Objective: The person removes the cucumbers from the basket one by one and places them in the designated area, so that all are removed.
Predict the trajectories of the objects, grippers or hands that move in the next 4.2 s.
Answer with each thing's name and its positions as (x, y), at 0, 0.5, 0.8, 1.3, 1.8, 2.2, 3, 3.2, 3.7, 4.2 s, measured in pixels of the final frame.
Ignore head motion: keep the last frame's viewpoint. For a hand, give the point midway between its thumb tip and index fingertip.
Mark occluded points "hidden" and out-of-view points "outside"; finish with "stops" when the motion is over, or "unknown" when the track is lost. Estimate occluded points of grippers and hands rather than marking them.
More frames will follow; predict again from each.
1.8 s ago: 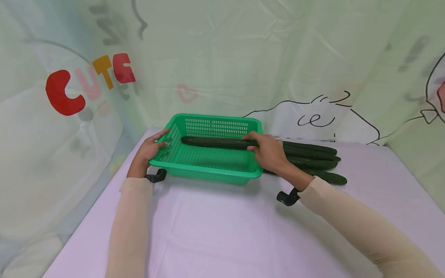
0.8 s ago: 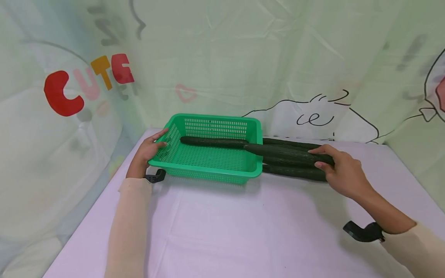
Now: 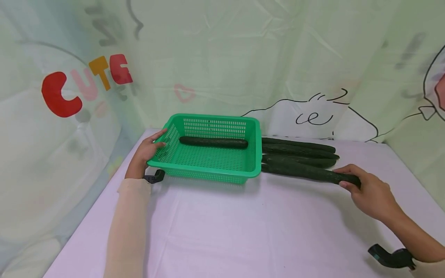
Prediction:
long dark green cucumber: (311, 173) (302, 180) (299, 181) (299, 178) (298, 176) stops
right hand: (346, 177) (333, 182) (330, 184) (328, 182) (326, 178) (326, 180) (324, 178) (317, 177) (288, 163) (257, 146)

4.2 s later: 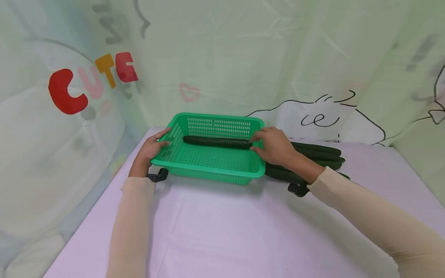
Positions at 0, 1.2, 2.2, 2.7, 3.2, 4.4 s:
right hand: (261, 147) (248, 145) (244, 149) (244, 153) (242, 152) (236, 140)

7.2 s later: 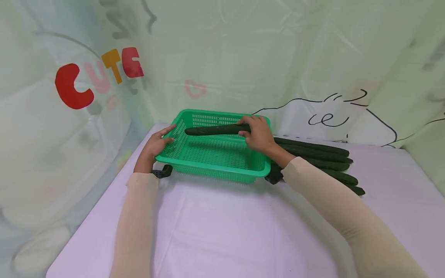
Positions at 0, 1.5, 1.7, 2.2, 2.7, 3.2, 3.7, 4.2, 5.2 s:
long dark green cucumber: (221, 130) (278, 159) (291, 167) (322, 179) (334, 187) (318, 191) (313, 189) stops
right hand: (249, 128) (317, 164) (331, 172) (361, 188) (373, 195) (354, 197) (348, 195) (348, 193) (348, 198)

